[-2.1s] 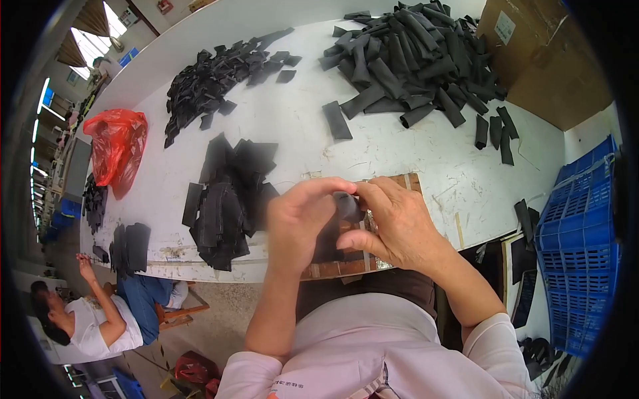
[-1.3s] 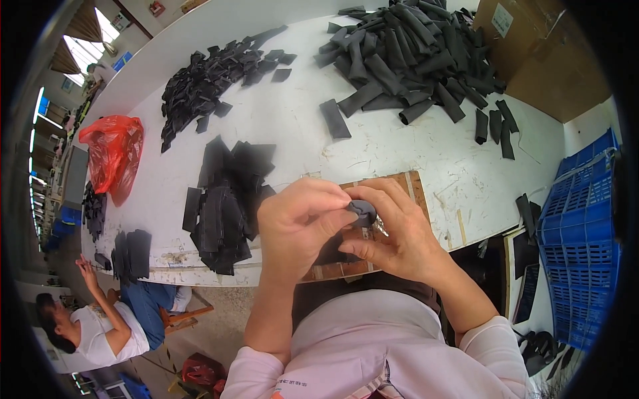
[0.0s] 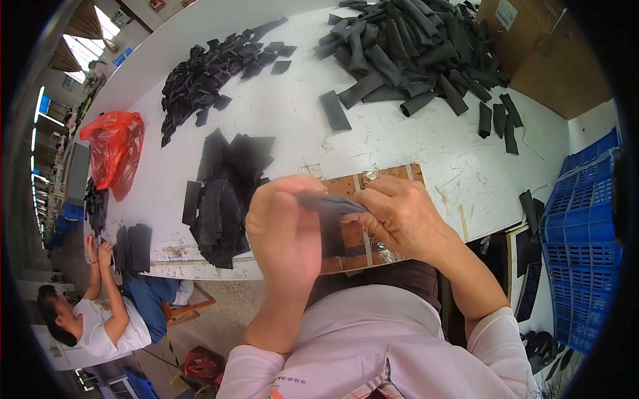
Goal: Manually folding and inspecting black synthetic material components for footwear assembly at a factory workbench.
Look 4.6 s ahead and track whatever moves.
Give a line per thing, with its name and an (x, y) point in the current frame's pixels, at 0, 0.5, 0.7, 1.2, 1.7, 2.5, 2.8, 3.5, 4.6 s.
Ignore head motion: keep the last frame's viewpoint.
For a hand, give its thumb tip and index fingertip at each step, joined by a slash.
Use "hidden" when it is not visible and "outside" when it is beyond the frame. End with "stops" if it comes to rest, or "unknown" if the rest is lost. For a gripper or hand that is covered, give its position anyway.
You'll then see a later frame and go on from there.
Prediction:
black fabric sleeve: (332, 203) (334, 212) (382, 82) hidden hidden hidden hidden hidden hidden
black fabric sleeve: (332, 237) (332, 237) (327, 228) (290, 210) (351, 248) (350, 257) (348, 261) (342, 230) (349, 244)
left hand: (280, 201)/(299, 190) (302, 205)/(314, 199) (314, 210)/(308, 201) (275, 214)/(276, 208) (328, 270)/(329, 262) (339, 259)/(338, 259) (341, 267)/(341, 262) (322, 252)/(314, 236) (335, 253)/(313, 219)
right hand: (351, 221)/(376, 211) (346, 229)/(368, 223) (387, 90)/(366, 120) (349, 263)/(350, 260) (345, 253)/(346, 249) (365, 264)/(365, 257) (350, 277)/(354, 258) (347, 259)/(348, 266) (358, 237)/(366, 237)

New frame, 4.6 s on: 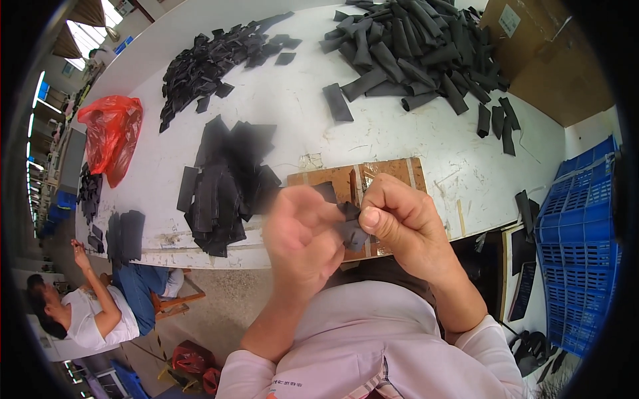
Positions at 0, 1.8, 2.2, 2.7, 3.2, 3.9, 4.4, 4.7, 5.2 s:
black fabric sleeve: (350, 225) (369, 180) (338, 184) (340, 185) (342, 187) (349, 183) (347, 184) (350, 188) hidden
black fabric sleeve: (324, 193) (324, 193) (324, 193) (324, 193) (324, 193) (324, 193) (324, 193) (324, 193) (318, 209)
left hand: (336, 235)/(316, 198) (373, 189)/(365, 185) (304, 175)/(322, 163) (312, 180)/(322, 170) (330, 174)/(335, 169) (343, 172)/(349, 164) (343, 179)/(349, 167) (341, 179)/(344, 168) (304, 190)/(294, 191)
right hand: (360, 217)/(368, 219) (349, 210)/(360, 206) (348, 207)/(367, 196) (345, 209)/(367, 202) (341, 209)/(363, 203) (343, 206)/(365, 201) (341, 207)/(363, 204) (343, 209)/(365, 205) (372, 198)/(371, 205)

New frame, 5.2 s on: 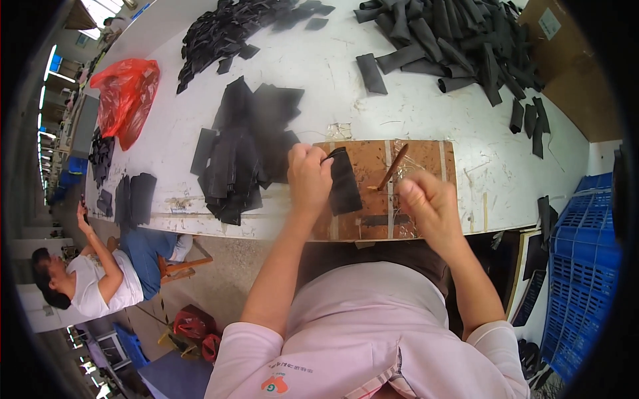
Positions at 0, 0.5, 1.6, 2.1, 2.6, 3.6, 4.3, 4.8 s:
black fabric sleeve: (342, 182) (353, 207) (369, 210) (351, 207) (368, 203) (381, 158) (379, 169) (363, 154)
left hand: (329, 160)/(319, 160) (320, 215)/(332, 204) (357, 224)/(356, 219) (356, 226)/(348, 209) (354, 221)/(354, 205) (359, 152)/(381, 130) (358, 159)/(368, 138) (359, 163)/(364, 158)
right hand: (406, 177)/(402, 185) (360, 218)/(353, 216) (364, 239)/(376, 218) (371, 218)/(370, 213) (378, 212)/(378, 224) (401, 134)/(399, 159) (386, 147)/(388, 169) (377, 183)/(398, 165)

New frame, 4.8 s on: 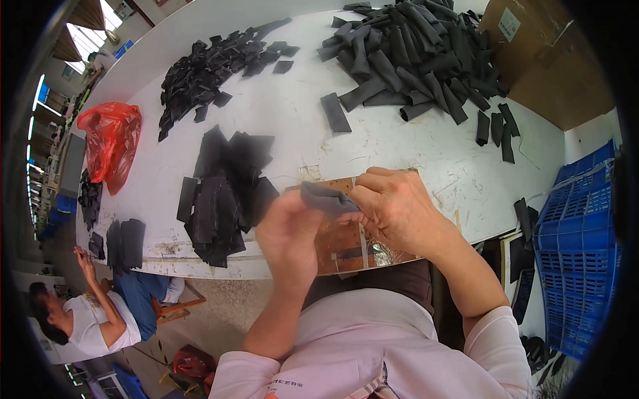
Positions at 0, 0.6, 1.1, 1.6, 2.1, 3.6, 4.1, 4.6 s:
black fabric sleeve: (327, 199) (369, 212) (362, 211) (338, 211) (338, 214) hidden hidden hidden
black fabric sleeve: hidden hidden hidden hidden hidden (334, 283) (349, 286) (348, 249)
left hand: (321, 212)/(326, 206) (378, 214)/(373, 207) (368, 211)/(370, 198) (292, 202)/(310, 198) (290, 201)/(309, 198) (315, 271)/(314, 269) (320, 256)/(329, 252) (334, 266)/(330, 262)
right hand: (343, 223)/(361, 205) (354, 223)/(355, 212) (353, 226)/(358, 216) (348, 230)/(368, 222) (350, 230)/(370, 223) (339, 274)/(346, 258) (349, 276)/(355, 272) (352, 258)/(359, 239)

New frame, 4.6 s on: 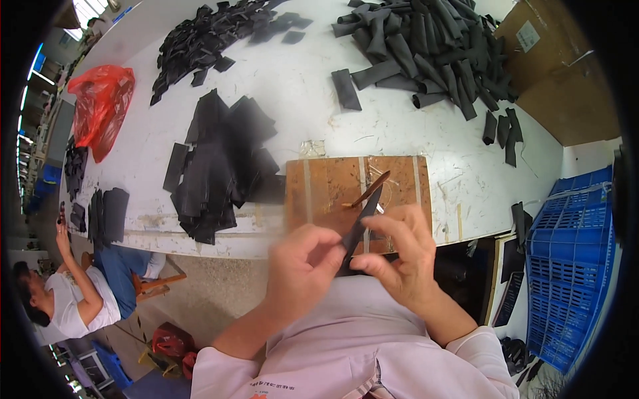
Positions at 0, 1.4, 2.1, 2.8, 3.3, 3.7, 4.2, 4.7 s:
black fabric sleeve: (357, 231) (366, 241) (366, 178) (394, 198) (387, 190) (368, 186) (386, 182) (379, 187)
left hand: (340, 249)/(336, 245) (363, 240)/(359, 211) (341, 163)/(364, 141) (364, 195)/(354, 159) (368, 189)/(369, 175) (365, 195)/(368, 184) (402, 196)/(400, 185) (386, 189)/(396, 179)
right hand: (361, 242)/(372, 222) (382, 228)/(378, 231) (384, 157)/(381, 178) (375, 165)/(374, 183) (390, 171)/(383, 172) (367, 205)/(381, 197) (365, 204)/(365, 197) (364, 207)/(365, 199)

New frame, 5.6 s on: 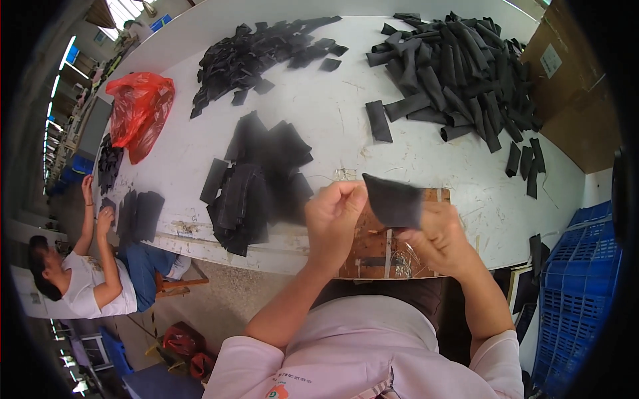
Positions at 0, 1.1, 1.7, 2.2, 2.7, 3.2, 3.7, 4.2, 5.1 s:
black fabric sleeve: hidden (330, 240) (321, 228) (316, 231) (316, 266) (315, 272) (314, 258) (332, 243) (351, 267)
left hand: (357, 189)/(361, 188) (316, 240)/(316, 237) (294, 223)/(297, 217) (284, 221)/(289, 213) (296, 265)/(300, 252) (293, 269)/(299, 261) (302, 265)/(301, 262) (325, 261)/(321, 257) (338, 276)/(339, 247)
right hand: (408, 223)/(416, 228) (335, 245)/(335, 226) (334, 224)/(336, 217) (329, 223)/(333, 218) (322, 253)/(325, 247) (320, 259)/(325, 253) (317, 265)/(326, 245) (339, 272)/(337, 261) (360, 253)/(360, 266)

